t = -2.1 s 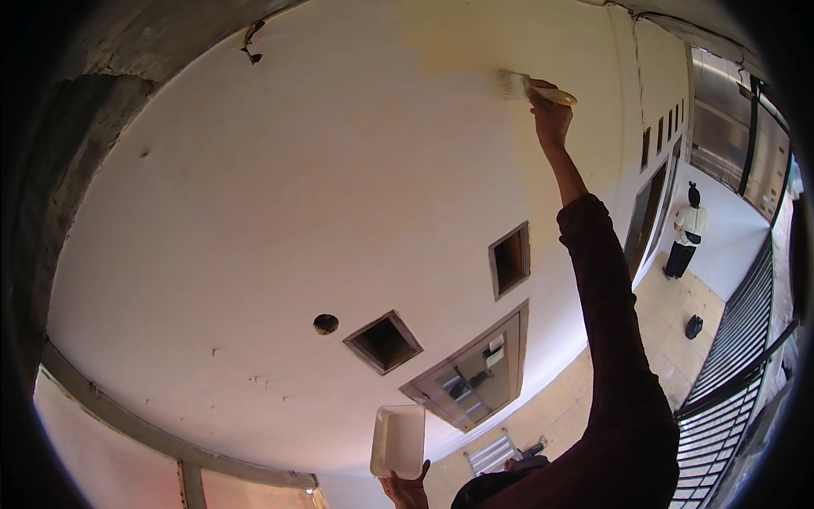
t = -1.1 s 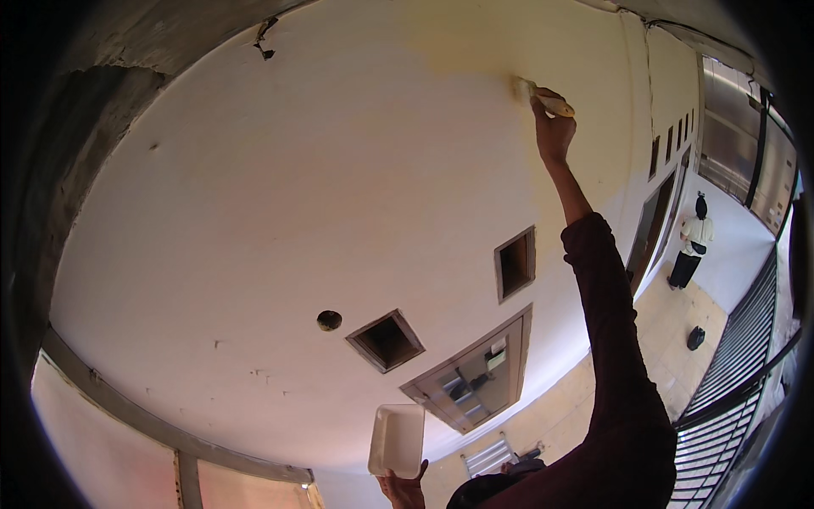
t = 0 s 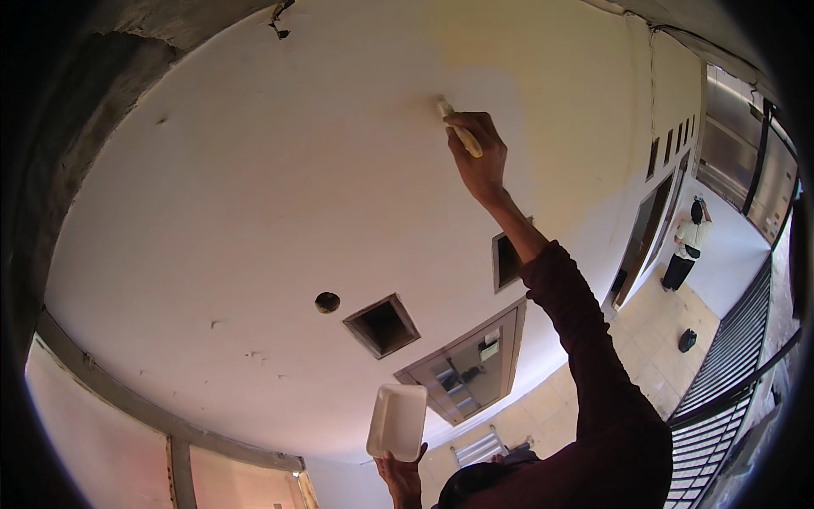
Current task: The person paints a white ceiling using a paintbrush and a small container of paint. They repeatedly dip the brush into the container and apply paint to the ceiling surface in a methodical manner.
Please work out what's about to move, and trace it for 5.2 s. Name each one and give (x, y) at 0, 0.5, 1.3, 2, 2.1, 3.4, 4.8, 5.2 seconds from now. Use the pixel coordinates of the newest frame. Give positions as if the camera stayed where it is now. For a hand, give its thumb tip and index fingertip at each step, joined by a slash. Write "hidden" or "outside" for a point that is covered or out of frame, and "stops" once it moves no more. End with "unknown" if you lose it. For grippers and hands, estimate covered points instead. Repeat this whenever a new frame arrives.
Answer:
paintbrush with yellow handle: (459, 127) (419, 317) (411, 347) (447, 333) (451, 332) (548, 44) (519, 57) (471, 74)
white rectangular paint tray: (397, 422) (405, 415) (407, 384) (395, 379) (398, 379) (387, 418) stops
left hand: (386, 450)/(381, 433) (392, 441)/(388, 423) (404, 408)/(394, 391) (386, 408)/(382, 389) (384, 408)/(380, 388) (377, 446)/(378, 429) stops
right hand: (454, 129)/(453, 120) (413, 320)/(410, 306) (408, 363)/(410, 348) (453, 319)/(448, 318) (454, 313)/(449, 312) (543, 41)/(546, 37) (511, 58)/(515, 51) (465, 74)/(466, 66)

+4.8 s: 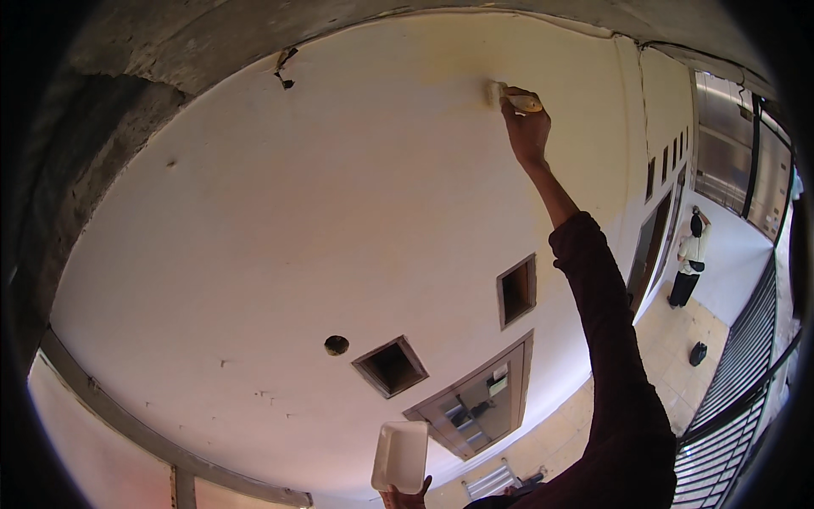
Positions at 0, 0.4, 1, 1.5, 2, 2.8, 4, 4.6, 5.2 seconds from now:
paintbrush with yellow handle: (511, 98) (466, 119) (495, 119) (539, 101) (423, 157) (407, 81) (404, 57) (354, 99) (518, 59)
right hand: (504, 100)/(507, 92) (460, 120)/(461, 111) (495, 124)/(493, 114) (528, 100)/(530, 96) (424, 161)/(419, 151) (404, 87)/(402, 76) (390, 61)/(394, 55) (355, 103)/(351, 93) (504, 63)/(505, 55)

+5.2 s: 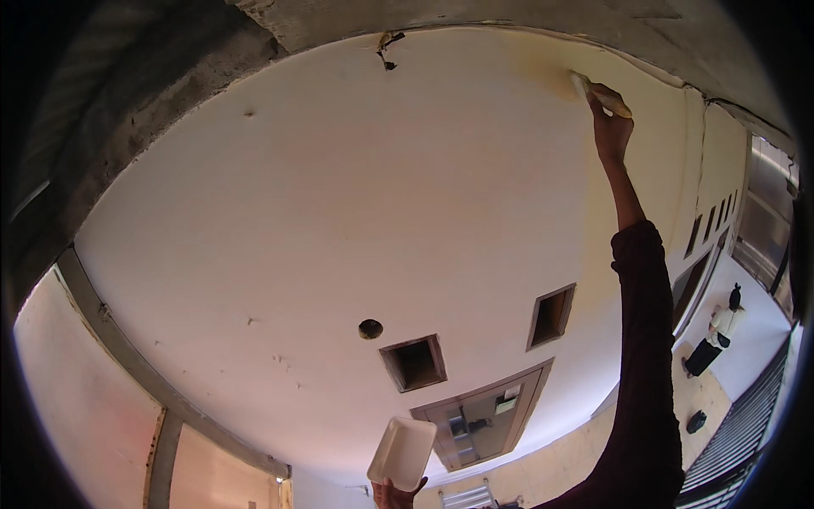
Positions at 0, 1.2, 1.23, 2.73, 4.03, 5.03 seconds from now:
paintbrush with yellow handle: (598, 94) (513, 136) (524, 128) (467, 213) (445, 397) (451, 400)
white rectangular paint tray: (402, 453) (403, 452) (402, 451) (399, 458) (357, 473) (340, 471)
left hand: (386, 479)/(385, 462) (390, 477)/(386, 460) (390, 477)/(386, 460) (382, 483)/(381, 466) (342, 498)/(342, 484) (331, 491)/(329, 483)
right hand: (585, 95)/(587, 87) (504, 138)/(506, 129) (512, 129)/(514, 120) (459, 213)/(457, 204) (438, 396)/(435, 376) (444, 400)/(433, 371)

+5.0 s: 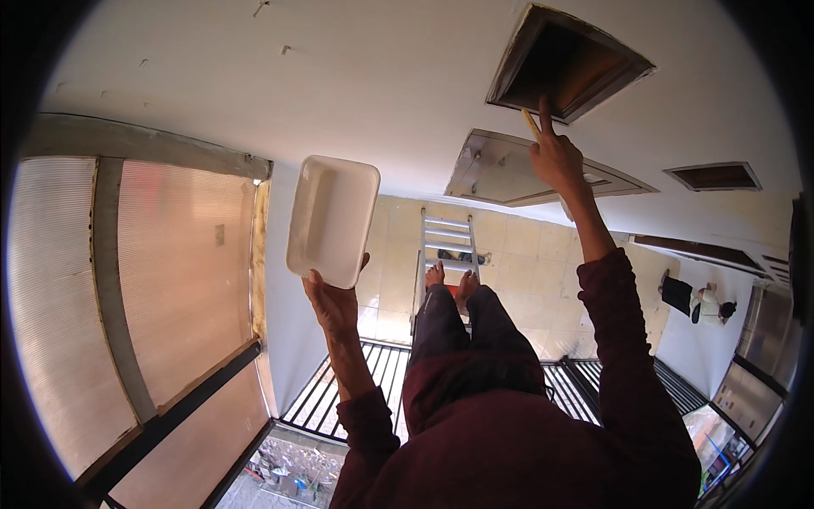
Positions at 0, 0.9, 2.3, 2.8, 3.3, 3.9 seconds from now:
paintbrush with yellow handle: (547, 155) (561, 156) (569, 151) (562, 148) (553, 139) (553, 132)
white rectangular paint tray: (333, 221) (349, 209) (376, 195) (384, 207) (397, 225) (424, 238)
left hand: (311, 270)/(310, 239) (337, 244)/(335, 224) (367, 223)/(364, 207) (372, 233)/(371, 215) (382, 253)/(382, 231) (405, 263)/(408, 241)
right hand: (536, 146)/(545, 97) (550, 145)/(553, 95) (555, 138)/(565, 98) (546, 141)/(558, 97) (546, 130)/(551, 79) (547, 128)/(547, 77)

